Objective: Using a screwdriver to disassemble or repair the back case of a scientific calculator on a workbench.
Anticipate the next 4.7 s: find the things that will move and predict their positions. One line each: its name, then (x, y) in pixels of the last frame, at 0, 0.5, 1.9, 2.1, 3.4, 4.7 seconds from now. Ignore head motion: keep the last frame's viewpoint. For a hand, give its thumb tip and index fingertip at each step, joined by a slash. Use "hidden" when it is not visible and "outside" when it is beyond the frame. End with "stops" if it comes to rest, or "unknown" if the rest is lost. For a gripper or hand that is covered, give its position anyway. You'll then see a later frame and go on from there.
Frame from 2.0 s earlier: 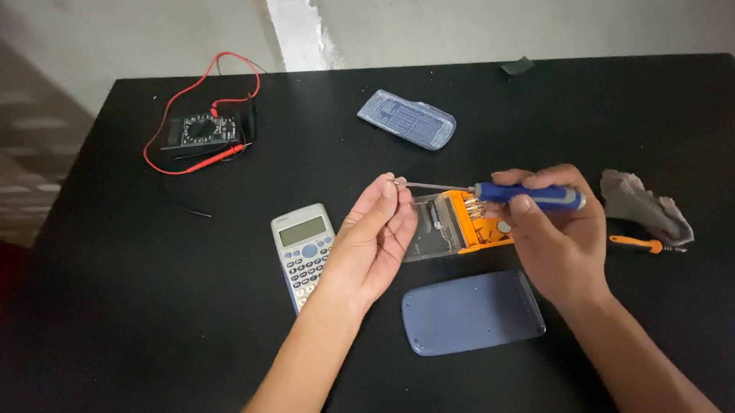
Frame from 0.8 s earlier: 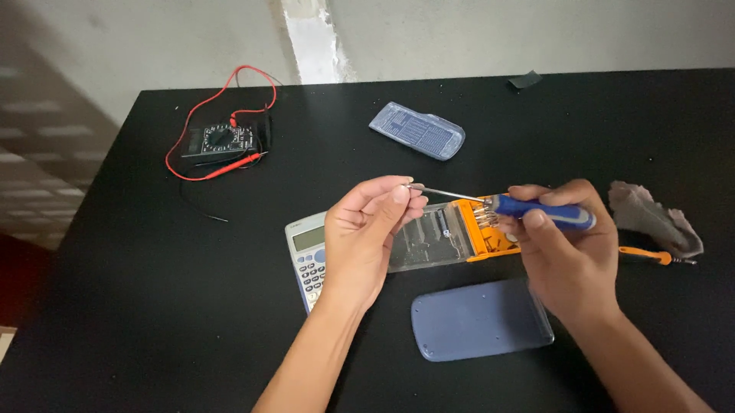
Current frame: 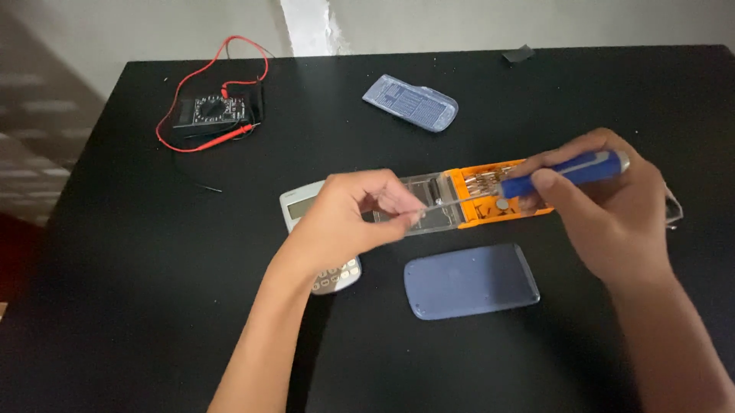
blue and grey screwdriver: (540, 181) (446, 211) (477, 189) (495, 180) (535, 182) (431, 213)
left hand: (419, 220)/(420, 214) (408, 274)/(417, 274) (414, 276)/(419, 257) (417, 270)/(422, 248) (408, 249)/(407, 224) (416, 279)/(425, 271)
right hand: (538, 173)/(543, 165) (426, 225)/(442, 215) (457, 201)/(478, 175) (470, 187)/(496, 160) (524, 189)/(538, 168) (409, 227)/(424, 207)

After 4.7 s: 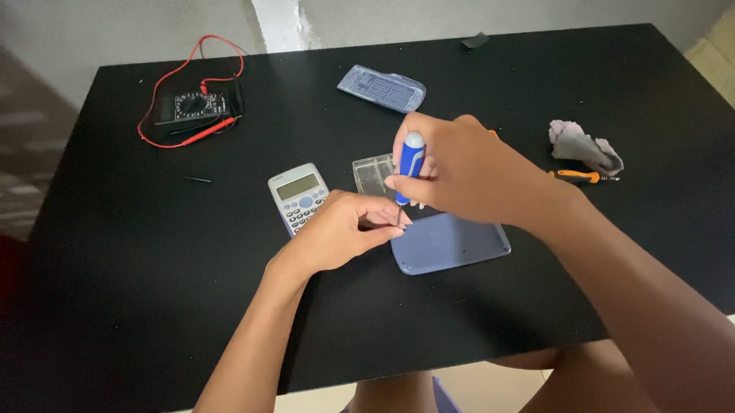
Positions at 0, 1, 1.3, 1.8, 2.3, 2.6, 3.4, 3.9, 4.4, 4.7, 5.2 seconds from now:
blue and grey screwdriver: (409, 171) (407, 168) (407, 167) (407, 168) (405, 165) (405, 165) (401, 184) (392, 197) (398, 206) (397, 200) (388, 194)
left hand: (401, 235)/(409, 228) (400, 225)/(408, 221) (400, 226)/(408, 221) (399, 223)/(407, 222) (398, 224)/(403, 225) (398, 225)/(403, 224) (395, 237)/(403, 226) (398, 253)/(399, 225) stops
right hand: (391, 185)/(403, 168) (393, 181)/(407, 166) (393, 179)/(405, 164) (395, 182)/(406, 164) (393, 180)/(403, 158) (393, 178)/(403, 158) (412, 176)/(407, 193) (397, 196)/(388, 192) (394, 187)/(422, 185) (390, 213)/(389, 178) (398, 204)/(390, 181)

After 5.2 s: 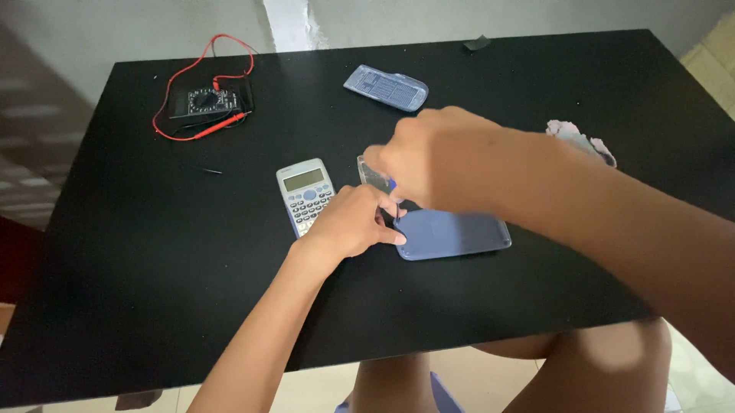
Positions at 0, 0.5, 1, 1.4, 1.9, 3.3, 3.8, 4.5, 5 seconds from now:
blue and grey screwdriver: (393, 185) (390, 195) (397, 185) (395, 203) (473, 152) (513, 178) (491, 137) (504, 131) (501, 133)
scientific calculator with blue back case: (452, 232) (452, 232) (452, 232) (452, 232) (452, 232) (453, 214) (452, 221) (466, 216) (469, 223)
left hand: (401, 242)/(399, 220) (402, 241)/(395, 215) (398, 242)/(394, 217) (399, 242)/(394, 216) (405, 244)/(397, 214) (422, 237)/(401, 209) (419, 249)/(396, 194) (423, 235)/(428, 217) (430, 244)/(435, 233)
right hand: (402, 194)/(394, 173) (391, 187)/(388, 173) (395, 190)/(410, 166) (384, 182)/(415, 172) (460, 156)/(475, 155) (523, 181)/(518, 174) (504, 122)/(500, 129) (519, 119)/(516, 128) (517, 120)/(513, 127)

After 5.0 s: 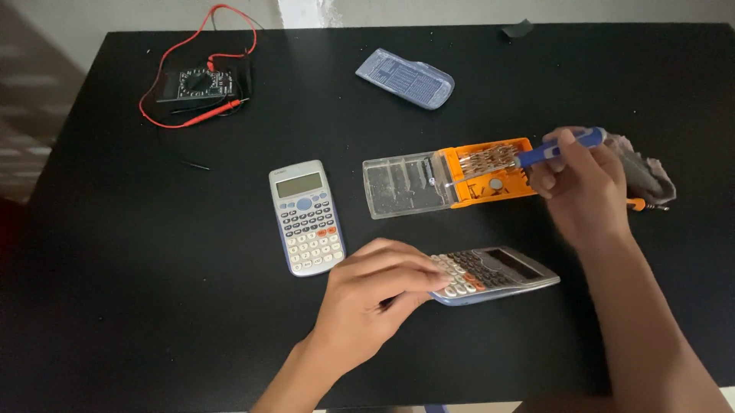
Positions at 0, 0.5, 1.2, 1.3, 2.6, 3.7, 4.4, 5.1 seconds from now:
blue and grey screwdriver: (540, 154) (517, 160) (501, 169) (502, 167) (529, 153) (531, 155) (545, 159) (536, 157)
scientific calculator with blue back case: (488, 275) (486, 284) (461, 263) (455, 254) stops
left hand: (436, 290)/(443, 280) (428, 291)/(427, 255) (418, 262)/(406, 228) (412, 257)/(398, 225) (433, 176)/(438, 153) (434, 175)/(432, 162) (451, 200)/(452, 183) (476, 220)/(485, 212)
right hand: (563, 140)/(557, 148) (538, 148)/(531, 146) (515, 162)/(511, 157) (517, 162)/(513, 156) (562, 141)/(541, 146) (560, 149)/(541, 145) (578, 146)/(561, 145) (520, 152)/(537, 152)

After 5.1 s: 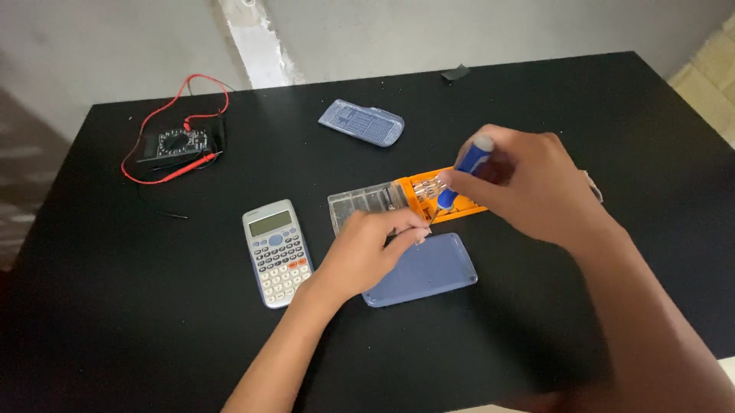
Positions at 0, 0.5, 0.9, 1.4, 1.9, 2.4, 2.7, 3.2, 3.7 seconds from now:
blue and grey screwdriver: (461, 178) (455, 178) (464, 176) (468, 172) (477, 165) (444, 183) (440, 185) stops
left hand: (423, 237)/(432, 229) (424, 239)/(431, 234) (415, 250)/(431, 230) (421, 248)/(429, 229) stops
right hand: (445, 175)/(462, 173) (443, 174)/(466, 184) (445, 173)/(464, 173) (450, 167)/(468, 170) (461, 160)/(476, 167) (432, 183)/(452, 181) (424, 183)/(450, 185) (418, 190)/(447, 184) (418, 187)/(446, 183)

